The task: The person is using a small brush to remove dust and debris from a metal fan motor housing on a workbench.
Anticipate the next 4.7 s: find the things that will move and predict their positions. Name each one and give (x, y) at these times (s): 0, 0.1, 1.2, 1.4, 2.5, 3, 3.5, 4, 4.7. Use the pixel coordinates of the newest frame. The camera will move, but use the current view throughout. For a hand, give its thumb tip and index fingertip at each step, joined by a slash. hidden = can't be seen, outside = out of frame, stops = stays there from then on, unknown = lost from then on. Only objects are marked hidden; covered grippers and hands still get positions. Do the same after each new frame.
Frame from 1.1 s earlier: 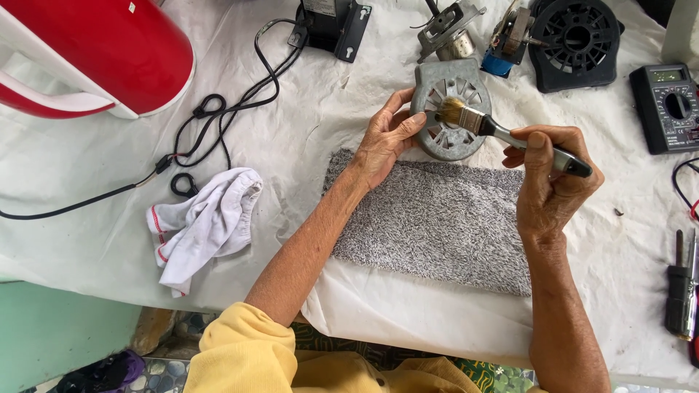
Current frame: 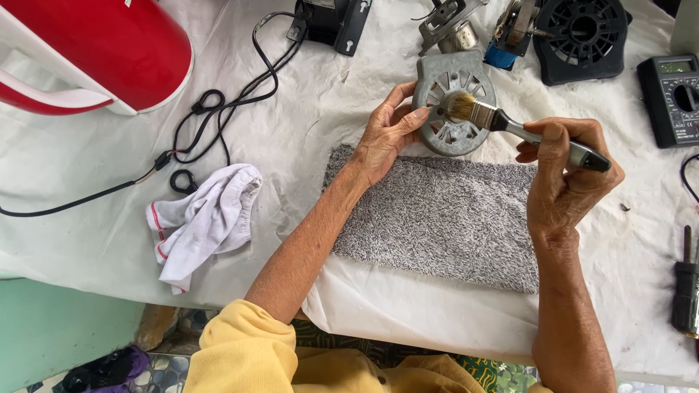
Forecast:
small paintbrush with gray and black handle: (524, 131) (524, 134) (522, 135) (524, 134) (523, 134) (519, 133) (517, 135) (527, 120) (523, 117)
right hand: (556, 124)/(534, 132) (557, 123)/(534, 133) (550, 123)/(529, 130) (557, 120)/(532, 129) (549, 126)/(529, 129) (546, 124)/(528, 129) (540, 126)/(523, 131) (550, 119)/(534, 119) (542, 124)/(528, 119)

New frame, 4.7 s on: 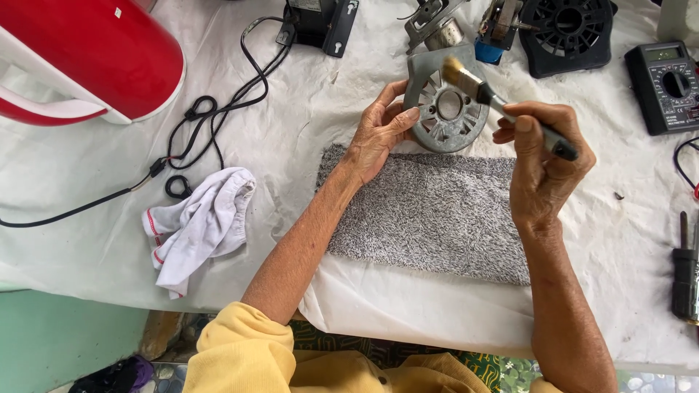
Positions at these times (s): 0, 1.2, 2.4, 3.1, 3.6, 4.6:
small paintbrush with gray and black handle: (506, 109) (532, 114) (527, 114) (521, 121) (522, 120) (500, 133)
right hand: (524, 114)/(512, 111) (560, 104)/(537, 113) (546, 102)/(528, 114) (549, 104)/(525, 119) (555, 105)/(530, 114) (507, 130)/(503, 135)

